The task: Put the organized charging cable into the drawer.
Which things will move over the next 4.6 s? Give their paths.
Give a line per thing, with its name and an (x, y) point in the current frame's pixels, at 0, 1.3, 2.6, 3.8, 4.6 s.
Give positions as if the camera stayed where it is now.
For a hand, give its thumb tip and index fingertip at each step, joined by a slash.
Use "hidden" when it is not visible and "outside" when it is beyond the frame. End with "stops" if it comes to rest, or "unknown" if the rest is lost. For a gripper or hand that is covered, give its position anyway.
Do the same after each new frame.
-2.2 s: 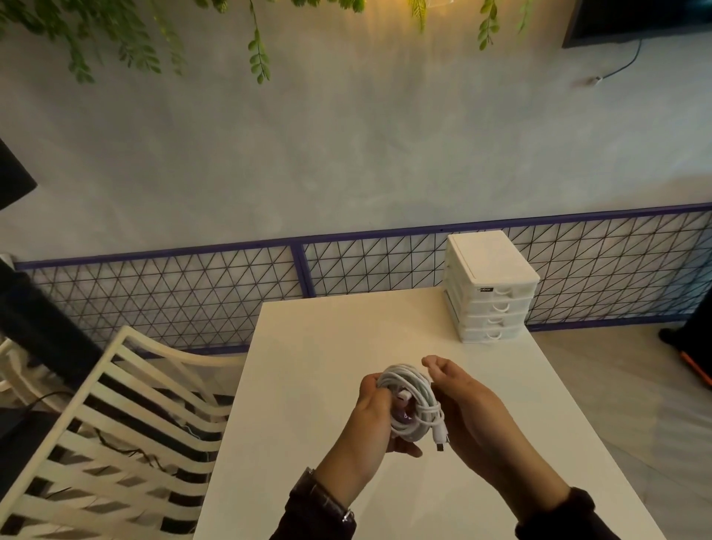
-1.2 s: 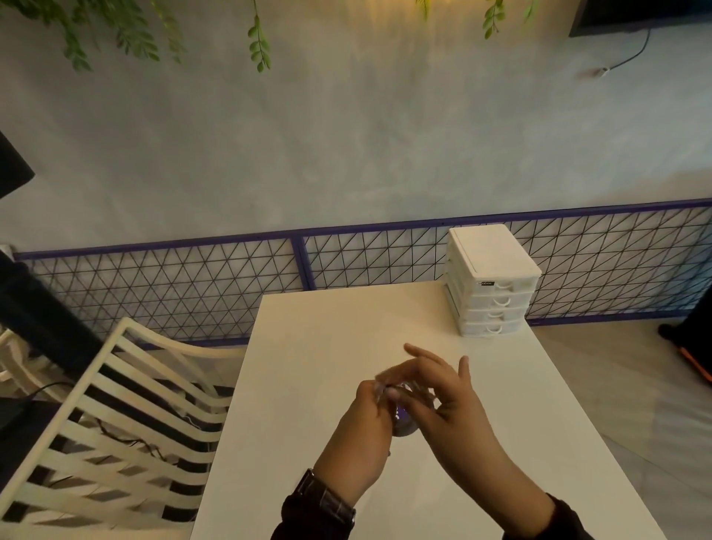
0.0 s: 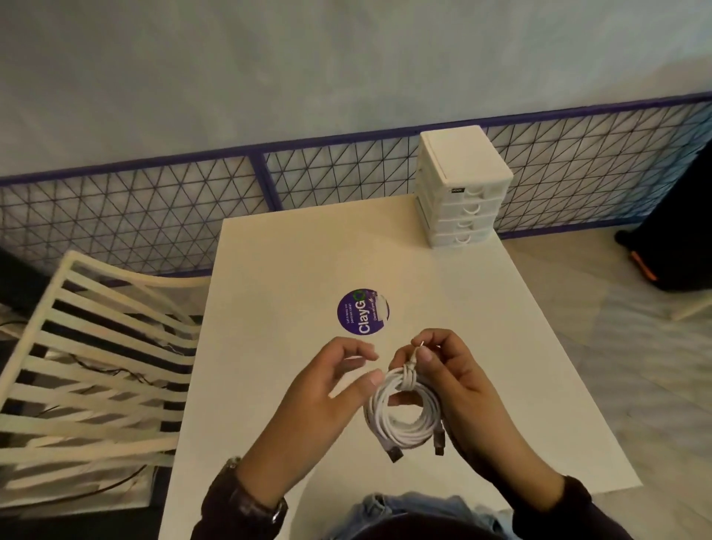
coiled white charging cable: (405, 410) (391, 363) (387, 357) (396, 342) (405, 337)
left hand: (381, 373)/(380, 354) (379, 324)/(390, 310) (366, 318)/(376, 319) (382, 322)/(392, 317) (382, 317)/(388, 325)
right hand: (417, 345)/(406, 345) (384, 331)/(378, 311) (375, 347)/(370, 342) (381, 326)/(378, 328) (382, 324)/(403, 309)

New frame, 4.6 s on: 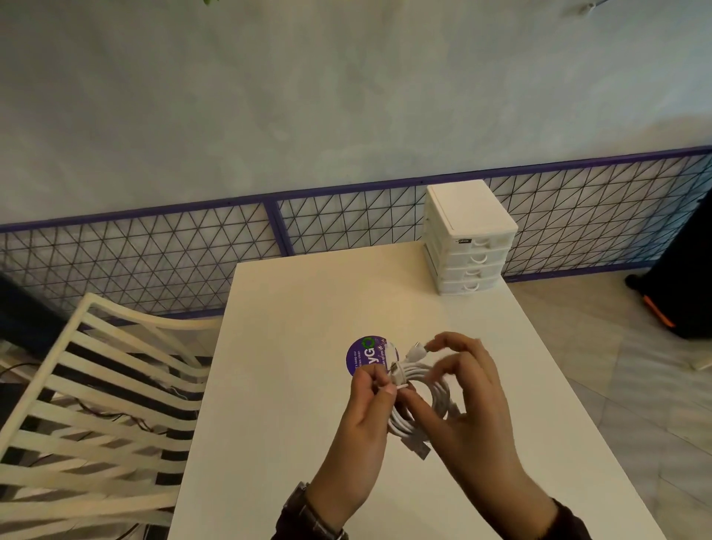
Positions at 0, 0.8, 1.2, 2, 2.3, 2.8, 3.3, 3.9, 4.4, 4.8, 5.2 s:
coiled white charging cable: (418, 401) (406, 414) (410, 432) (444, 384) (440, 386) (440, 386) (440, 386) (440, 382) (468, 316) (471, 286) (467, 280)
small translucent plastic drawer: (468, 269) (468, 269) (468, 269) (468, 269) (468, 269) (468, 269) (477, 274) (482, 287) stops
left hand: (395, 378)/(401, 387) (386, 378)/(398, 362) (393, 407)/(403, 407) (434, 369)/(427, 366) (430, 316)/(429, 308) (464, 235)/(467, 225) (454, 237)/(466, 224) stops
right hand: (396, 387)/(417, 373) (414, 343)/(405, 349) (445, 394)/(440, 390) (517, 408)/(506, 406) (510, 362)/(500, 363) (487, 296)/(481, 278) (496, 300)/(482, 280) (437, 393)/(440, 353) (461, 322)/(472, 301) (469, 291)/(480, 280) (461, 281)/(487, 266)

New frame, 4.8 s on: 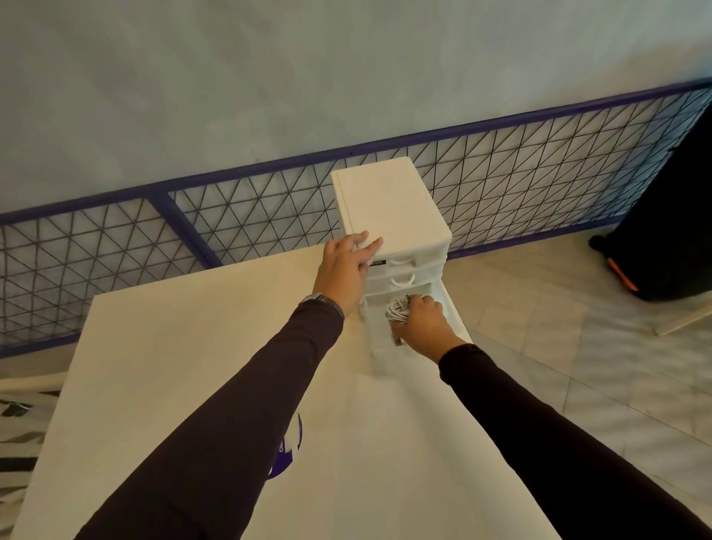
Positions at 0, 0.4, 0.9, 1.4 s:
small translucent plastic drawer: (409, 320) (409, 320) (410, 317) (398, 293)
right hand: (393, 327)/(409, 306) (380, 313)/(418, 285) (425, 349)/(413, 341) (406, 318)/(399, 299)

